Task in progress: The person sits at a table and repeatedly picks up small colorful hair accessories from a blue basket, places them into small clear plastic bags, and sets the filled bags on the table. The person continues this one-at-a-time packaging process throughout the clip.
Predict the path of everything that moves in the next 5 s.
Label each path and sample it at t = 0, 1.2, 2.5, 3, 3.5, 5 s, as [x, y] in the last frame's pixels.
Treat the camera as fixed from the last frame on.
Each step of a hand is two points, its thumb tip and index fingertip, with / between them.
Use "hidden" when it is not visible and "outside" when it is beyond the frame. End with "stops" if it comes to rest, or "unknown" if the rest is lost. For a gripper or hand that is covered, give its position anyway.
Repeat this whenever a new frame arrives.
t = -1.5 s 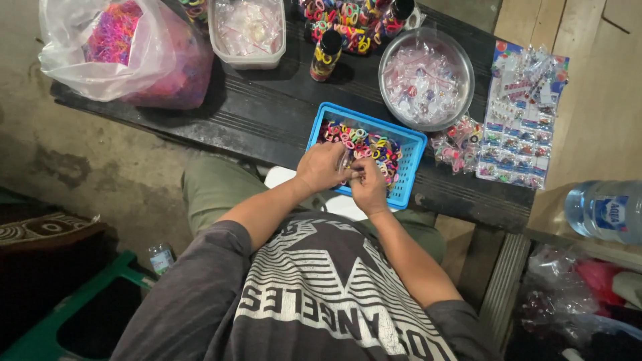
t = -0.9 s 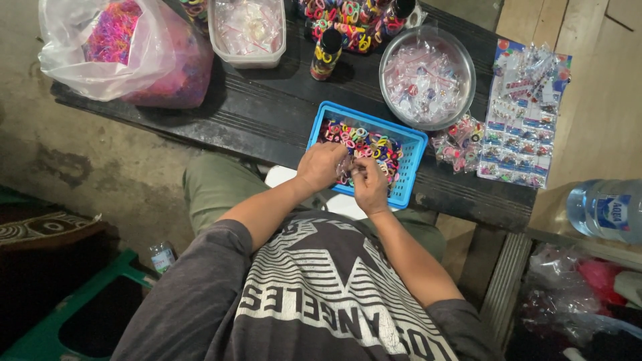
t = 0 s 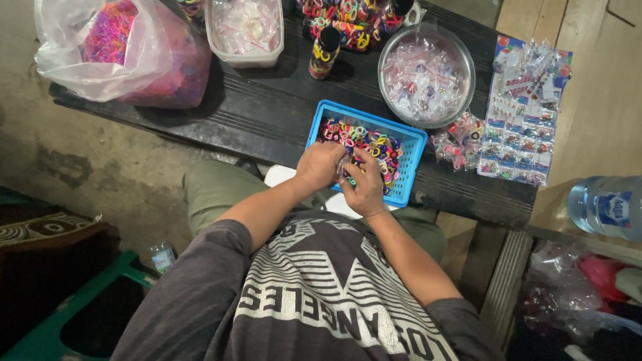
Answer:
right hand: [341, 174]/[343, 165] [345, 176]/[351, 166] [334, 180]/[343, 158] [366, 163]/[365, 151] [367, 160]/[366, 153] [352, 166]/[343, 163]

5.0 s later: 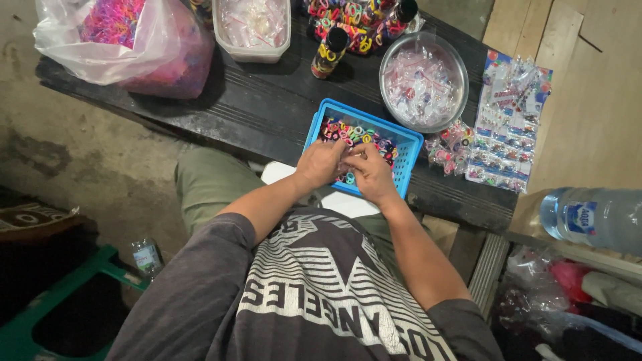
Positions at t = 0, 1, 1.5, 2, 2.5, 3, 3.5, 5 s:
yellow hair tie: hidden hidden [368, 161] [371, 158] [351, 158] [342, 160] [338, 160] hidden
right hand: [352, 166]/[343, 162] [373, 156]/[374, 134] [372, 158]/[373, 152] [376, 158]/[376, 153] [354, 156]/[358, 154] [357, 155]/[353, 156] [364, 174]/[357, 162] [337, 165]/[336, 162]

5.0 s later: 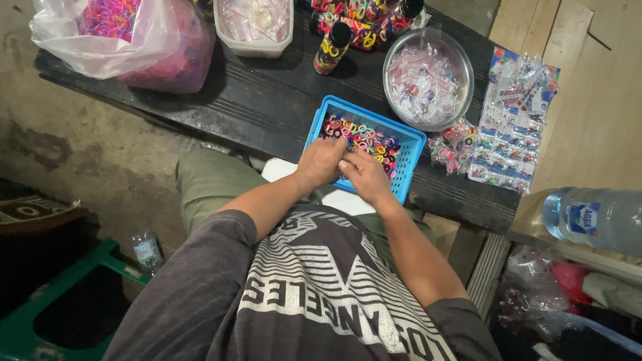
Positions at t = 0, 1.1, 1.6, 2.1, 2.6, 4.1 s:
small clear plastic bag: [345, 157] [357, 154] [359, 151] [352, 163] stops
left hand: [345, 164]/[342, 151] [349, 164]/[343, 156] [345, 162]/[354, 141] [352, 176]/[354, 153] [353, 170]/[345, 154] [353, 161]/[345, 153]
right hand: [340, 164]/[339, 161] [365, 149]/[367, 151] [370, 153]/[369, 151] [353, 163]/[345, 169] [352, 156]/[348, 160] [351, 158]/[350, 164]

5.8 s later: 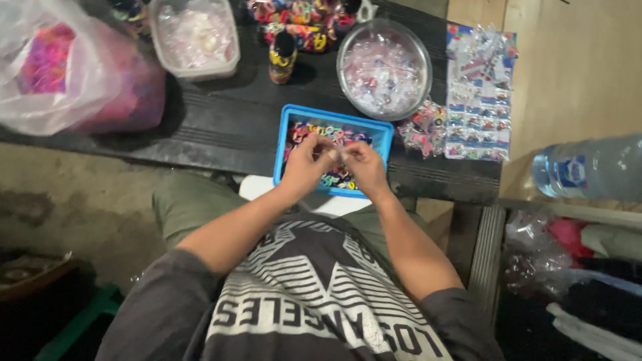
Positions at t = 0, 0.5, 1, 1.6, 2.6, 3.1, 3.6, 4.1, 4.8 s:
small clear plastic bag: [335, 154] [431, 144] hidden hidden hidden hidden hidden hidden hidden
small clear plastic bag: hidden hidden hidden [413, 96] [324, 159] [322, 170] [326, 167] [327, 171] [323, 166]
right hand: [345, 156]/[344, 149] [440, 145]/[442, 149] [417, 121]/[422, 114] [404, 116]/[404, 113] [330, 164]/[329, 172] [327, 175]/[326, 166] [327, 172]/[323, 173] [326, 165]/[328, 175] [347, 171]/[354, 155]

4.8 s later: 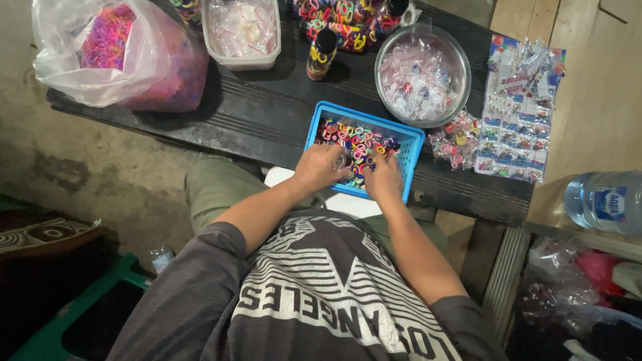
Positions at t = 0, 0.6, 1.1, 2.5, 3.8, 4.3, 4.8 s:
white hair tie: hidden [371, 155] [350, 157] hidden hidden hidden hidden
yellow hair tie: hidden hidden hidden hidden [359, 155] [347, 157] [346, 154]
left hand: [353, 171]/[341, 155] [351, 172]/[340, 153] [349, 166]/[335, 154] [349, 161]/[334, 155] [338, 157]/[334, 158] [339, 159]/[333, 160] [342, 162]/[336, 159]
right hand: [365, 170]/[373, 154] [375, 162]/[370, 148] [351, 157]/[356, 156] [345, 161]/[335, 154] [361, 163]/[360, 161] [355, 166]/[351, 160] [334, 168]/[335, 171]

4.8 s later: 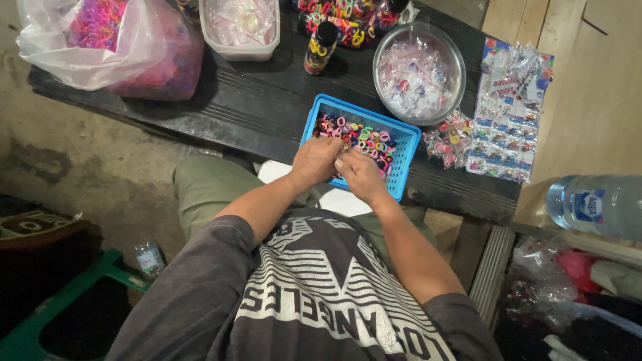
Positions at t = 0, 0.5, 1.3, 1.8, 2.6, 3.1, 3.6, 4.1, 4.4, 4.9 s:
small clear plastic bag: [340, 157] [339, 157] [339, 157] [339, 157] [341, 153] [352, 148] [343, 152] stops
left hand: [342, 157]/[335, 154] [336, 162]/[336, 151] [335, 155]/[335, 151] [336, 154]/[334, 152] [344, 157]/[336, 150] [343, 159]/[345, 135] [341, 158]/[345, 134] [340, 158]/[342, 143] [341, 160]/[337, 150] [340, 161]/[338, 151]
right hand: [334, 162]/[334, 165] [343, 162]/[338, 146] [371, 156]/[374, 151] [366, 153]/[366, 146] [339, 163]/[337, 158] [364, 154]/[363, 149] [346, 164]/[337, 154] [349, 165]/[339, 156] [348, 163]/[338, 159] [348, 162]/[343, 161]

